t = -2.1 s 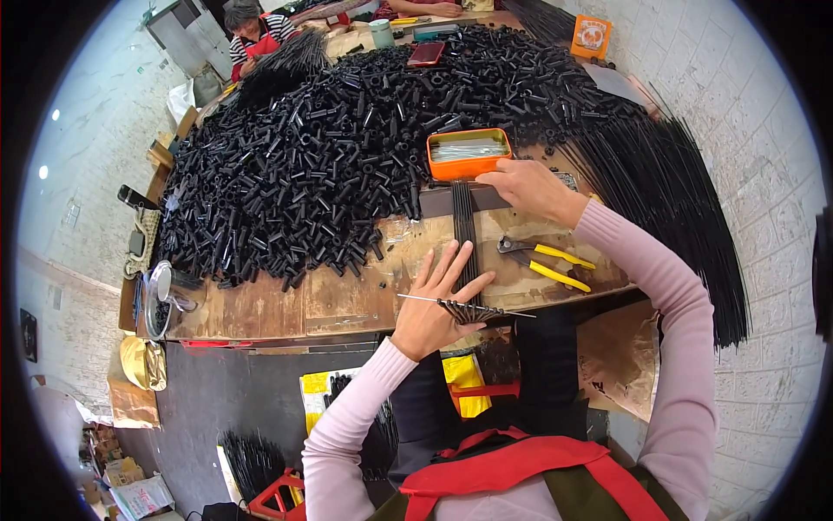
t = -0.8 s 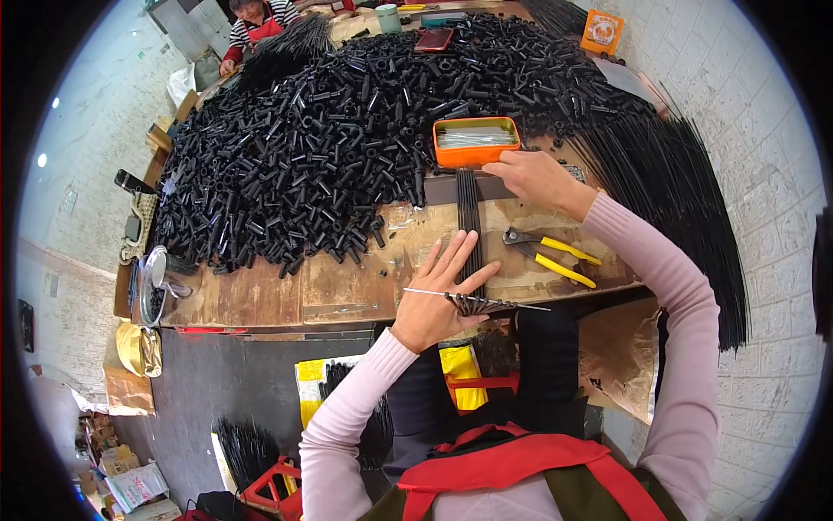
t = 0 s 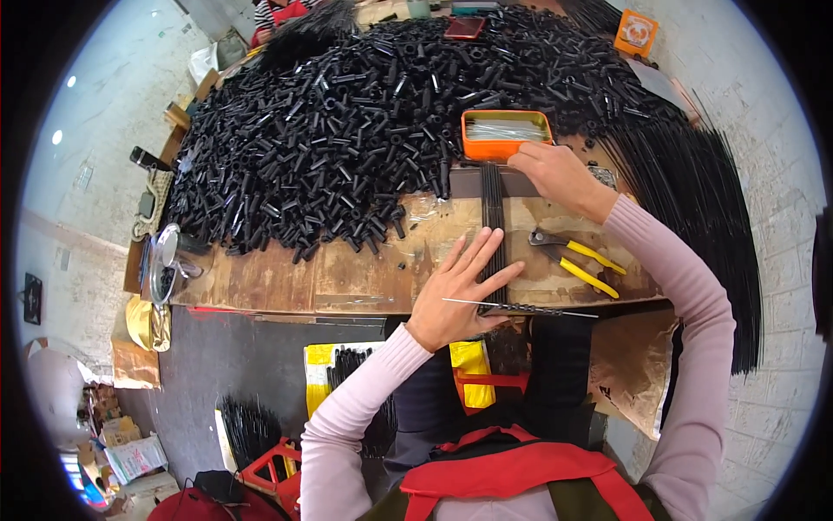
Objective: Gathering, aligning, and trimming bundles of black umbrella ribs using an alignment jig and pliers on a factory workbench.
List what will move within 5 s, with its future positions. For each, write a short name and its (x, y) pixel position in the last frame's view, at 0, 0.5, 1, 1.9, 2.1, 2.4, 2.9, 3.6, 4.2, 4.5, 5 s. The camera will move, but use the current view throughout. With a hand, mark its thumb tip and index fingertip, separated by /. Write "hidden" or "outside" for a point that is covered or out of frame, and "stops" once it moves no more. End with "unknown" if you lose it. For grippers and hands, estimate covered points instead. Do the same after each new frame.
bundle of black umbrella ribs: (493, 241) (544, 217) (526, 230) (494, 254) (487, 247) (496, 241) (492, 247) (492, 242) stops
left hand: (499, 321)/(524, 263) (522, 300)/(523, 255) (526, 281)/(526, 234) (494, 318)/(507, 266) (497, 321)/(515, 267) (503, 312)/(520, 257) (501, 325)/(521, 271) unknown
right hand: (526, 171)/(519, 167) (523, 148)/(514, 143) (522, 134)/(515, 120) (554, 223)/(551, 220) (565, 219)/(560, 213) (551, 193)/(548, 190) (528, 183)/(510, 171) stops

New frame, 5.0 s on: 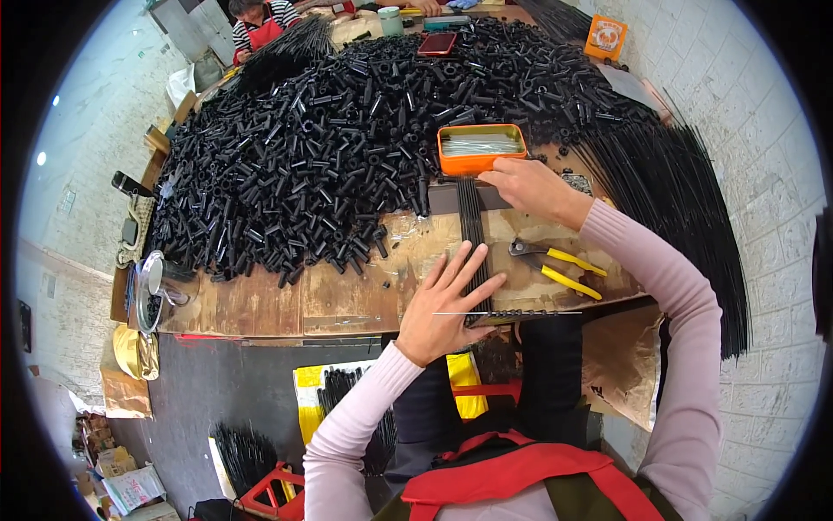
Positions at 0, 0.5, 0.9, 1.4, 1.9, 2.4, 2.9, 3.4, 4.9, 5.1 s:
bundle of black umbrella ribs: (474, 247) (470, 251) (471, 251) (474, 252) (474, 252) (474, 253) (474, 251) (472, 250) (476, 312) (477, 313)
left hand: (489, 330)/(506, 275) (489, 331)/(505, 275) (490, 330)/(504, 274) (490, 330)/(506, 271) (490, 330)/(507, 271) (487, 334)/(507, 272) (488, 333)/(510, 272) (488, 332)/(510, 272) (458, 320)/(504, 284) (458, 319)/(504, 283)
right hand: (503, 187)/(485, 177) (496, 185)/(483, 178) (487, 185)/(483, 180) (500, 174)/(497, 171) (504, 179)/(496, 176) (492, 178)/(487, 173) (480, 143)/(486, 143) (485, 134)/(485, 135) (503, 182)/(493, 181) (502, 183)/(493, 182)

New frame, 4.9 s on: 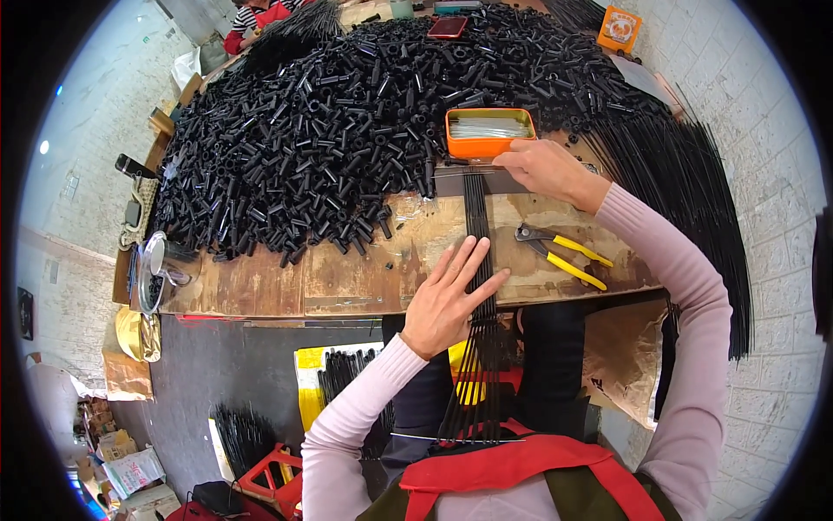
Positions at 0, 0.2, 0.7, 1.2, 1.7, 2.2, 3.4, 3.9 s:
bundle of black umbrella ribs: (480, 297) (481, 298) (480, 296) (480, 294) (480, 292) (483, 291) (515, 128) (574, 271)
right hand: (512, 167)/(502, 165) (511, 168)/(502, 166) (515, 171)/(503, 165) (501, 166)/(496, 163) (491, 165)/(487, 162) (493, 160)/(481, 146) (635, 315)/(694, 252) (623, 105)/(586, 175)

